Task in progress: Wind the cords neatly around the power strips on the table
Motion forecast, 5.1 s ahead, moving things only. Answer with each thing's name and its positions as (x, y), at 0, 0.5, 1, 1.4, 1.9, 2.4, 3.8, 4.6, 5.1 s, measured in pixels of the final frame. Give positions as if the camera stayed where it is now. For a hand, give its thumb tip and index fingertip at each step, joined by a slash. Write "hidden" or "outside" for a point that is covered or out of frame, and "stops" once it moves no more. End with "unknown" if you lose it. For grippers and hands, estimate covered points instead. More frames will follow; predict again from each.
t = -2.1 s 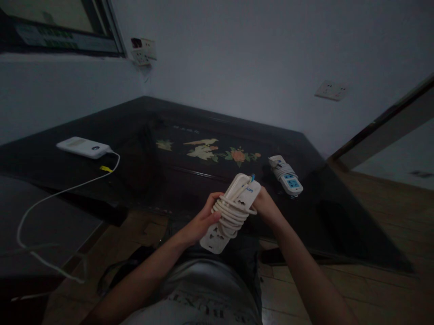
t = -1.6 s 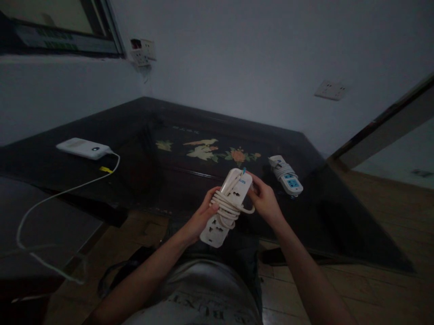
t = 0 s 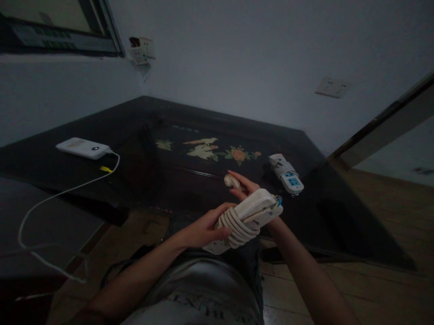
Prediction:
white power strip with wound cord: (243, 222) (233, 233) (229, 237) (227, 246) (230, 240) (232, 207) (237, 230) (238, 227) (243, 216)
left hand: (231, 233)/(242, 211) (232, 234)/(243, 219) (229, 229)/(241, 215) (220, 225)/(236, 226) (225, 224)/(238, 215) (228, 199)/(230, 185) (222, 230)/(222, 210) (228, 237)/(231, 218) (217, 229)/(216, 210)
right hand: (230, 192)/(228, 173) (237, 209)/(220, 201) (246, 211)/(224, 215) (247, 211)/(228, 212) (248, 212)/(228, 210) (261, 202)/(272, 183) (239, 247)/(231, 213) (240, 260)/(238, 212) (242, 239)/(242, 209)

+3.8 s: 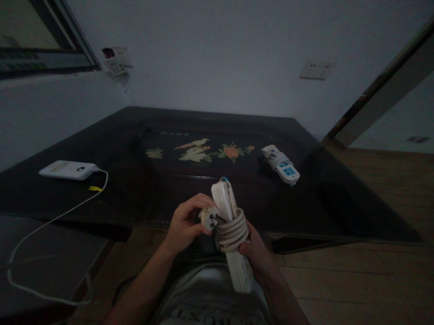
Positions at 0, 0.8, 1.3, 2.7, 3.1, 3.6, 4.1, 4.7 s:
white power strip with wound cord: (232, 234) (233, 229) (236, 218) (236, 220) (238, 227) (241, 224) (241, 226) (237, 228)
left hand: (213, 237)/(213, 215) (223, 243)/(224, 222) (207, 238)/(205, 217) (218, 256)/(228, 241) (208, 218)/(214, 212) (213, 224)/(213, 219) (213, 224)/(212, 221) (212, 223)/(210, 218)
right hand: (236, 251)/(227, 214) (239, 264)/(234, 212) (239, 242)/(237, 209) (239, 248)/(244, 207) (242, 256)/(245, 212) (249, 249)/(246, 211) (251, 248)/(245, 214) (249, 248)/(237, 218)

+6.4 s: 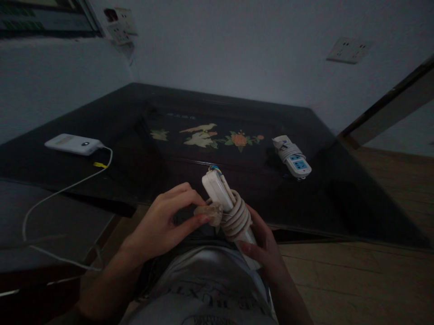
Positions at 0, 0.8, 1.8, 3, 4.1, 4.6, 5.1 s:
white power strip with wound cord: (233, 217) (227, 213) (235, 201) (273, 158) stops
left hand: (207, 214)/(204, 216) (209, 209)/(204, 215) (216, 191)/(216, 178) (268, 158)/(265, 146) (233, 136)/(236, 132) (241, 142)/(251, 138) (239, 140)/(246, 145)
right hand: (241, 244)/(239, 204) (230, 239)/(235, 202) (232, 226)/(246, 191) (272, 170)/(281, 157) (231, 138)/(231, 130) (224, 144)/(216, 144) (225, 143)/(217, 146)

